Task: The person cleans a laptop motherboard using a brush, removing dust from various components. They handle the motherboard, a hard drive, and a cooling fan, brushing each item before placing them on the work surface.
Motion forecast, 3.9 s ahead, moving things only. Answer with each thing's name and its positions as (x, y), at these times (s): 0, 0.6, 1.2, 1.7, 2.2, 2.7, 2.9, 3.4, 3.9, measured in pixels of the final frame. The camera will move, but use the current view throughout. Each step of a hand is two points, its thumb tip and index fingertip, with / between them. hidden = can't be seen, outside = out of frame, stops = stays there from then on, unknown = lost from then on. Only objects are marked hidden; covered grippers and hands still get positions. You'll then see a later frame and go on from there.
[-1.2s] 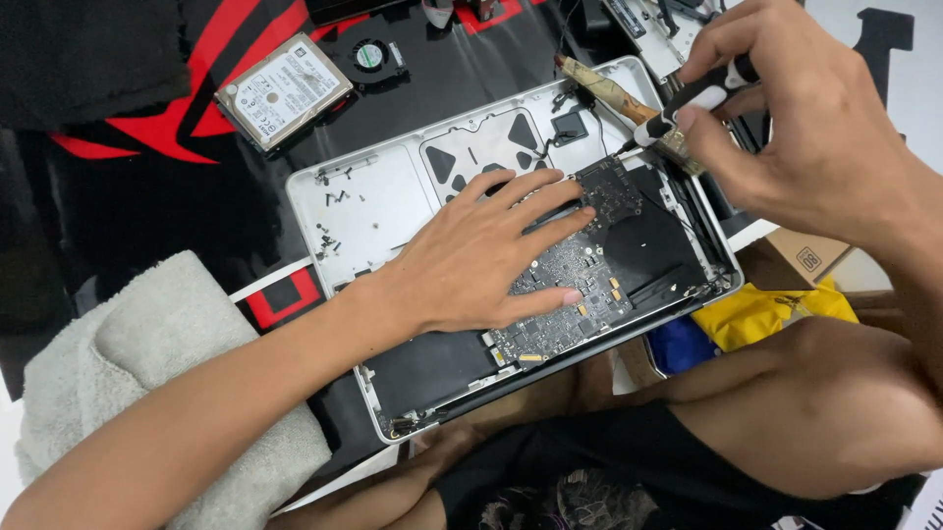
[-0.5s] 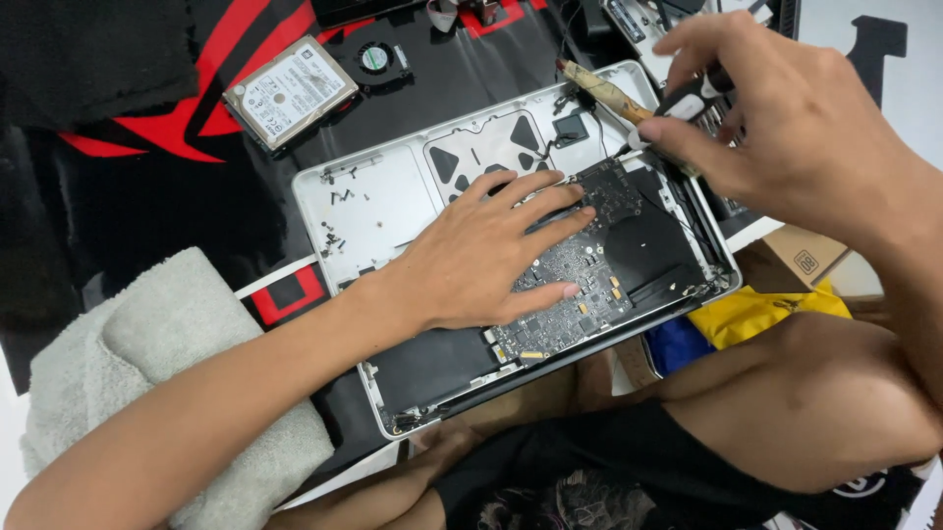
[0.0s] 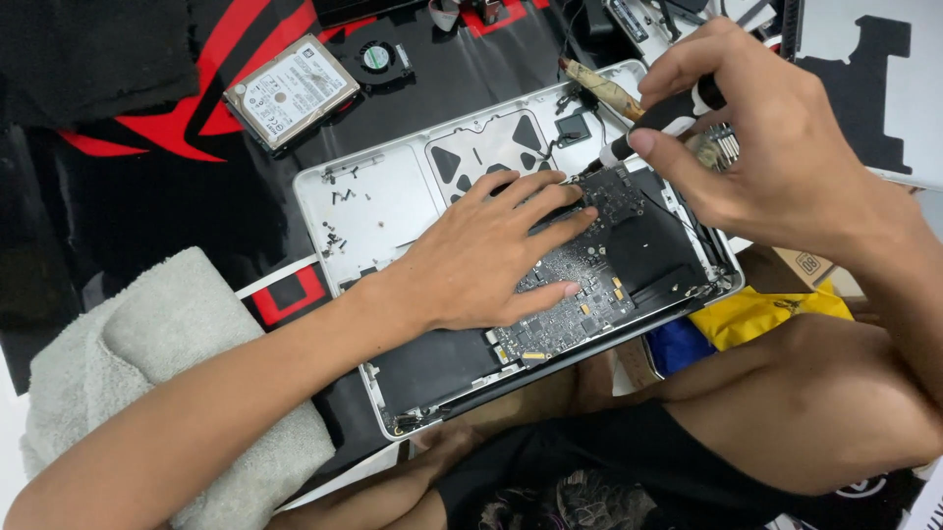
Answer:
black and white precision screwdriver: (659, 121) (637, 134) (635, 133) (715, 106) (748, 166) (722, 163) (714, 165) (721, 172) (679, 208)
right hand: (640, 138)/(657, 87) (629, 161)/(628, 99) (608, 168)/(614, 81) (680, 137)/(700, 58) (732, 188)/(748, 150) (703, 189)/(722, 143) (688, 203)/(709, 134) (694, 195)/(720, 133) (674, 228)/(683, 193)

